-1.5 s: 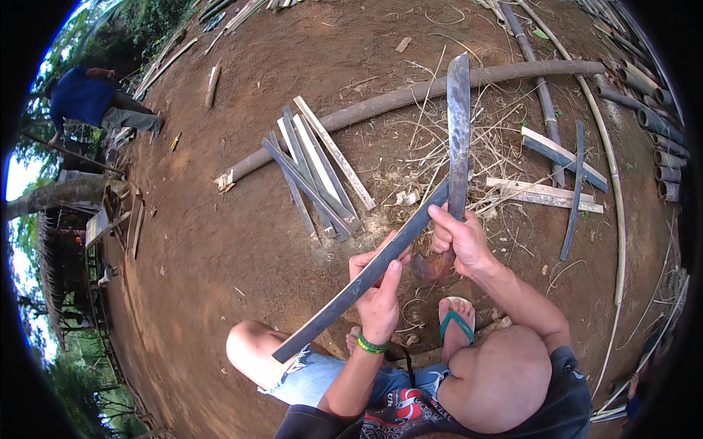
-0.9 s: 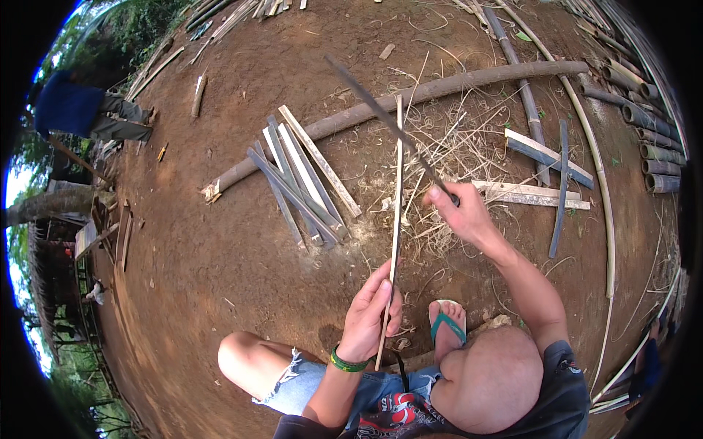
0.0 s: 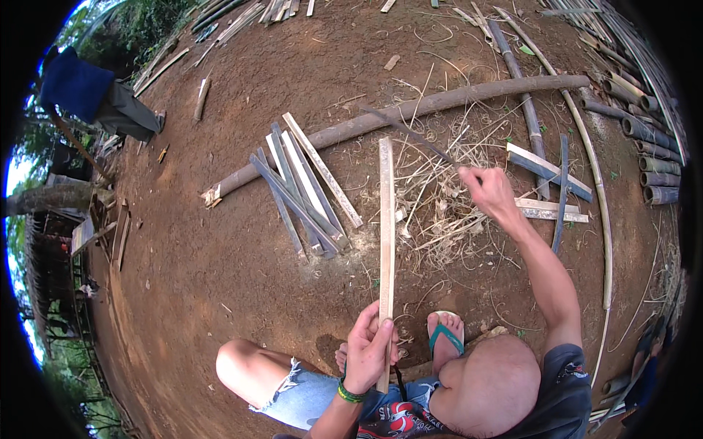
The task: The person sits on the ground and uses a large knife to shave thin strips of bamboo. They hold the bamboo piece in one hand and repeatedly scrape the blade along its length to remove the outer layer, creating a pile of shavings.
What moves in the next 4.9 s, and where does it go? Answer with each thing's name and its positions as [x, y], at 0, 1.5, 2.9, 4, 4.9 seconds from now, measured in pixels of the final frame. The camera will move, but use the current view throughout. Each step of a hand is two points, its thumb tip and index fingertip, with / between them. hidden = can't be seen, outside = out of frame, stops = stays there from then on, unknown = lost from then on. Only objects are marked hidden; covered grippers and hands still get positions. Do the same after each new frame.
large knife: [423, 143] [378, 249] [448, 139] [402, 183] [423, 154]
long dark-backed bamboo strip: [387, 252] [385, 235] [406, 251] [395, 256] [400, 256]
left hand: [388, 321]/[387, 302] [390, 320]/[383, 294] [389, 361]/[387, 325] [384, 338]/[387, 308] [394, 354]/[390, 320]
right hand: [456, 174]/[471, 195] [423, 254]/[450, 244] [474, 159]/[491, 178] [449, 207]/[464, 218] [457, 183]/[473, 200]

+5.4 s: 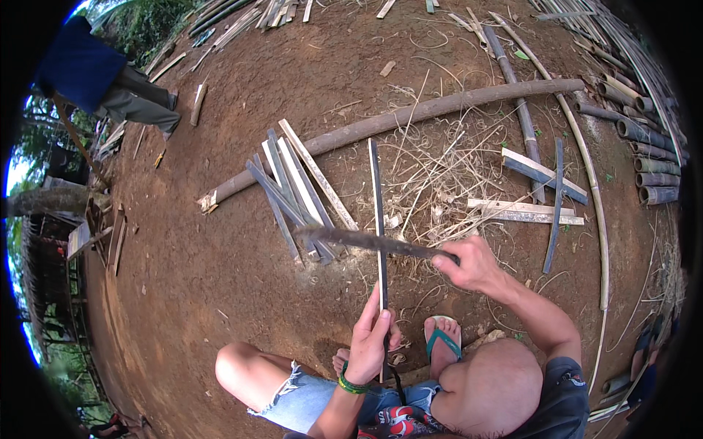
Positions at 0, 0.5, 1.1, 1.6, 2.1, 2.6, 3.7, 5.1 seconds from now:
large knife: [379, 244] [390, 206] [359, 302] [441, 129] [409, 202] [367, 267] [389, 160] [489, 220]
long dark-backed bamboo strip: [381, 258] [398, 258] [371, 244] [401, 261] [367, 246] [373, 238] [403, 248] [303, 188]
left hand: [388, 314]/[379, 286] [400, 342]/[389, 311] [381, 310]/[371, 287] [385, 357]/[382, 329] [367, 274]/[370, 259] [373, 269]/[373, 253] [399, 323]/[391, 313] [329, 240]/[312, 233]
right hand: [433, 259]/[447, 261] [441, 220]/[462, 226] [413, 301]/[437, 292] [474, 158]/[488, 181] [438, 247]/[445, 264] [417, 292]/[431, 293] [405, 225]/[412, 219] [491, 267]/[501, 250]

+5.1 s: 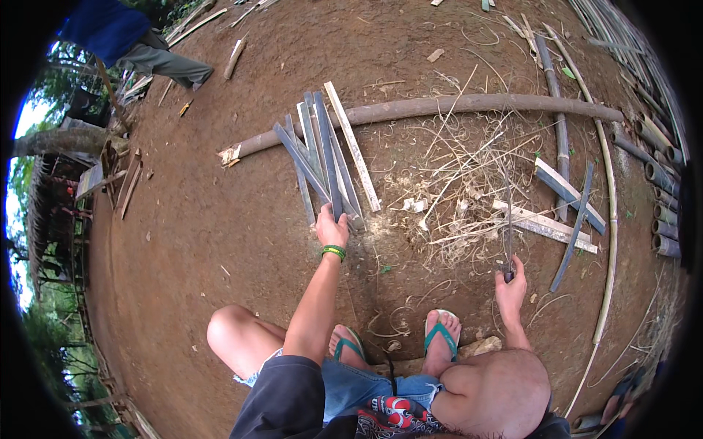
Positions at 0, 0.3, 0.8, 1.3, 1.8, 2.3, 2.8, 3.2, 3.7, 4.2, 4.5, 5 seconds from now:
large knife: [509, 225] [517, 235] [511, 239] [510, 241] [573, 230] [574, 221] [551, 189] [457, 176] [458, 198] [433, 183] [416, 196] [452, 179]
dark-backed bamboo strip: [577, 227] [577, 227] [577, 227] [577, 227] [577, 227] [573, 230] [520, 196] [436, 212] [419, 197] [391, 190] [397, 205] [360, 176]
left hand: [346, 215]/[329, 204] [340, 216]/[337, 212] [335, 227]/[331, 228] [333, 226]/[330, 228] [323, 222]/[315, 219] [324, 212]/[318, 209] [438, 224]/[439, 214] [421, 223]/[430, 232] [419, 223]/[419, 231] [406, 220]/[410, 225] [416, 224]/[416, 231] [381, 199]/[394, 199]
right hand: [502, 273]/[514, 257] [508, 284]/[525, 264] [500, 286]/[520, 268] [500, 288]/[520, 272] [553, 267]/[554, 269] [556, 261]/[561, 264] [502, 236]/[511, 236] [437, 236]/[441, 238] [442, 273]/[446, 269] [431, 271]/[438, 264] [430, 274]/[435, 268] [463, 245]/[460, 234]

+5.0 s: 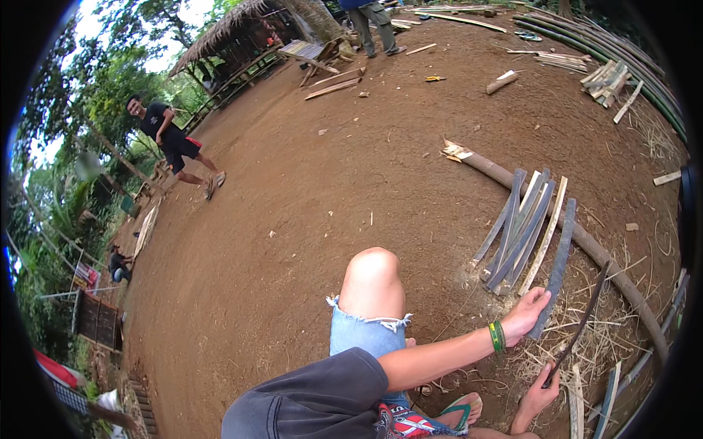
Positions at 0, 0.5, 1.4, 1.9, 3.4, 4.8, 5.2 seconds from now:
large knife: [582, 322] [545, 310] [515, 316] [505, 324] [518, 327] [533, 313] [520, 305]
dark-backed bamboo strip: [557, 267] [552, 235] [575, 263] [570, 269] [571, 315] [568, 317] [571, 312]
left hand: [548, 292]/[551, 300] [544, 265]/[545, 273] [555, 283]/[555, 296] [548, 286]/[555, 290] [538, 304]/[543, 309] [531, 303]/[532, 302] [535, 324]/[529, 342]
right hand: [548, 368]/[551, 361] [538, 363]/[538, 353] [531, 365]/[543, 358] [531, 365]/[540, 358] [533, 379]/[538, 383] [542, 360]/[540, 377] [540, 350]/[541, 363]

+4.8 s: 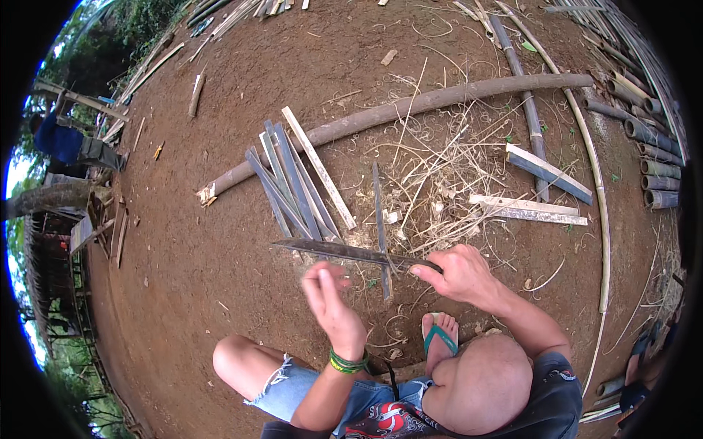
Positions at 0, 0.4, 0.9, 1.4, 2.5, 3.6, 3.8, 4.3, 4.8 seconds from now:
large knife: [357, 254] [345, 257] [367, 199] [395, 174] [345, 266] [389, 195] [377, 215] [341, 276] [340, 289]
dark-backed bamboo strip: [381, 228] [375, 227] [373, 230] [374, 241] [371, 239] stops
left hand: [324, 274]/[332, 263] [369, 259]/[382, 278] [362, 263]/[371, 290] [367, 281]/[381, 301] [357, 279]/[377, 277] [350, 280]/[362, 263] [346, 279]/[360, 264] [358, 276]/[374, 275] [348, 282]/[368, 288]
right hand: [416, 272]/[439, 272] [408, 260]/[428, 258] [407, 216]/[429, 231] [421, 191]/[442, 210] [397, 275]/[417, 274] [415, 204]/[439, 218] [414, 214]/[440, 226] [405, 289]/[420, 292] [395, 283]/[414, 286]

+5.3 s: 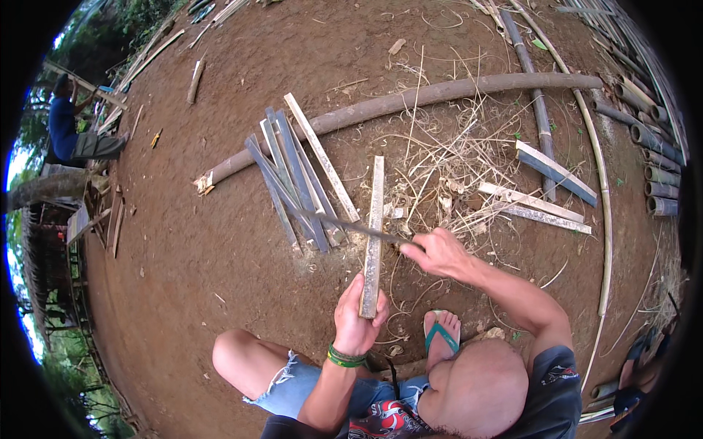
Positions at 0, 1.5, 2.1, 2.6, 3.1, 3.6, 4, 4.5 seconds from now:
large knife: [354, 227] [386, 236] [372, 270] [345, 338] [361, 307] [361, 270] [347, 312] [404, 211]
dark-backed bamboo strip: [373, 236] [378, 267] [383, 256] [391, 262] [390, 263] [389, 262] [383, 263] [381, 261]
left hand: [358, 276]/[377, 283] [352, 312]/[374, 310] [380, 300]/[397, 290] [387, 306]/[399, 289] [388, 309]/[396, 292] [385, 310]/[392, 293] [380, 309]/[391, 293] [372, 308]/[388, 292]
right hand: [406, 249]/[424, 256] [432, 236]/[453, 251] [427, 295]/[437, 306] [415, 334]/[432, 327] [422, 317]/[441, 314] [417, 289]/[436, 292] [409, 292]/[428, 292] [419, 228]/[441, 247]

